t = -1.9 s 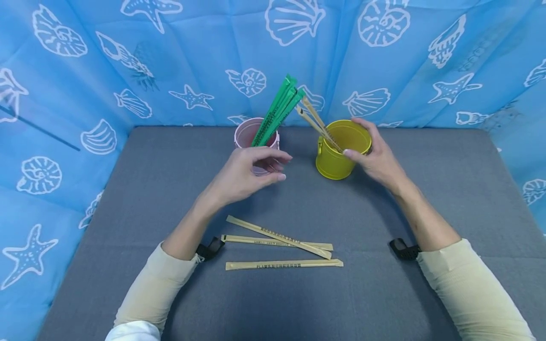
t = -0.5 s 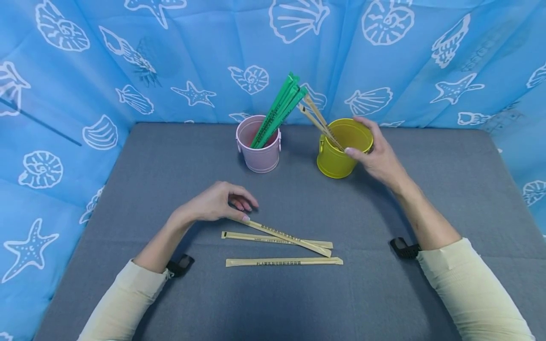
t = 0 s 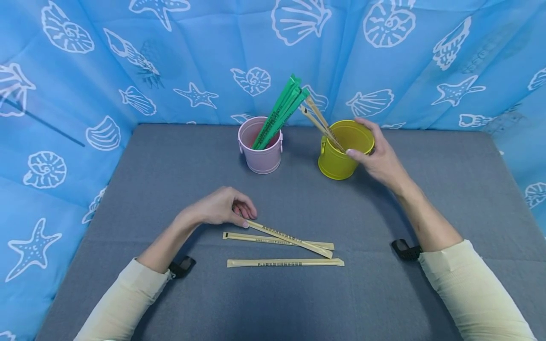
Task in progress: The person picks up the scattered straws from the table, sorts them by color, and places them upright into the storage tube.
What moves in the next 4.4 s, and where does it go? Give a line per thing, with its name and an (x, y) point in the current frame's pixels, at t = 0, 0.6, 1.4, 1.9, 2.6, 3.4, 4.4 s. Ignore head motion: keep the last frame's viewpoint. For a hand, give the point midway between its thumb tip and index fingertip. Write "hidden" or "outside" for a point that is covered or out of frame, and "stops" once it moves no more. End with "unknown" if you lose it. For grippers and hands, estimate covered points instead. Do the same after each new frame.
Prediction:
tan paper-wrapped straw: (281, 236) (282, 234) (282, 218) (280, 208) (283, 197) (287, 161) (296, 129)
left hand: (257, 221) (255, 223) (258, 207) (259, 196) (261, 182) (262, 154) (273, 120)

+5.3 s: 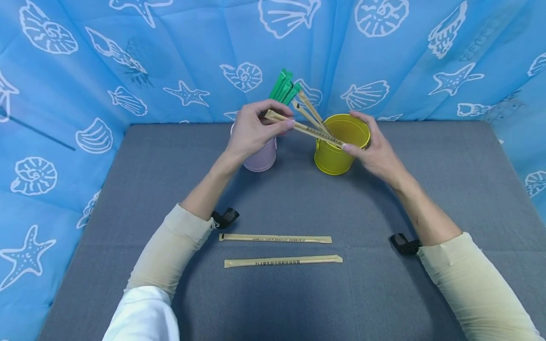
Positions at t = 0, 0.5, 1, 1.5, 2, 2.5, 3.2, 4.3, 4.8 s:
left hand: (297, 119) (308, 119) (312, 124) (303, 126) (290, 133) (283, 151) (263, 186) (250, 224) (251, 238)

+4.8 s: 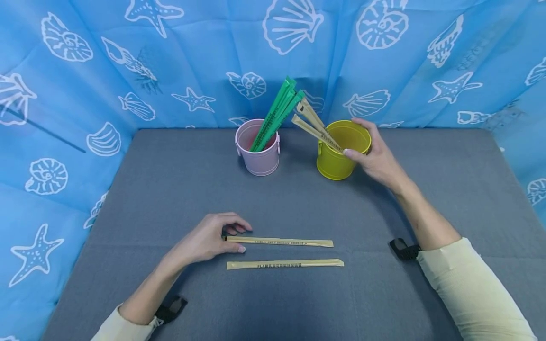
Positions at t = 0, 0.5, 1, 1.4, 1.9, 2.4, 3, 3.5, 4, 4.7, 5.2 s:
tan paper-wrapped straw: (277, 242) (277, 242) (278, 242) (277, 236) (285, 228) (282, 214) (281, 180) (290, 156) (292, 139) (310, 133) (320, 133)
left hand: (254, 240) (254, 242) (254, 241) (256, 235) (258, 227) (256, 209) (257, 176) (263, 153) (271, 134) (292, 127) (308, 125)

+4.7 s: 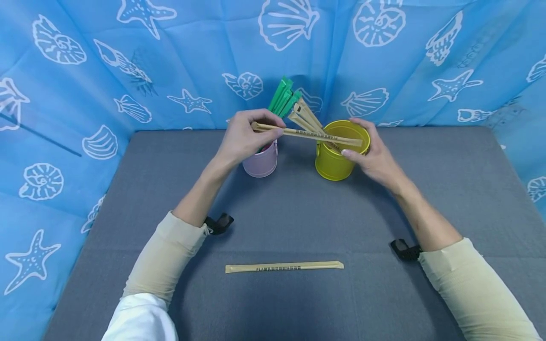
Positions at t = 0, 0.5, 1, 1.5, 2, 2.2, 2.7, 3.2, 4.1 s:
tan paper-wrapped straw: (307, 134) (317, 134) (322, 137) stops
left hand: (289, 129) (306, 126) (314, 126) (317, 128) (307, 125) (300, 126) (289, 142) (278, 167) (268, 213)

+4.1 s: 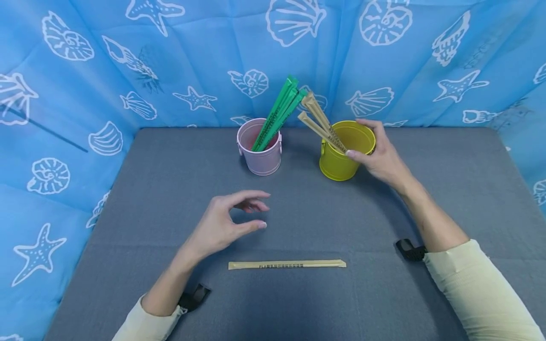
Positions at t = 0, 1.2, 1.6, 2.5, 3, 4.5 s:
tan paper-wrapped straw: (288, 264) (288, 264) (287, 266) (295, 265) (292, 257) (282, 159)
left hand: (273, 211) (262, 261) (259, 266) (265, 256) (264, 238) (256, 158)

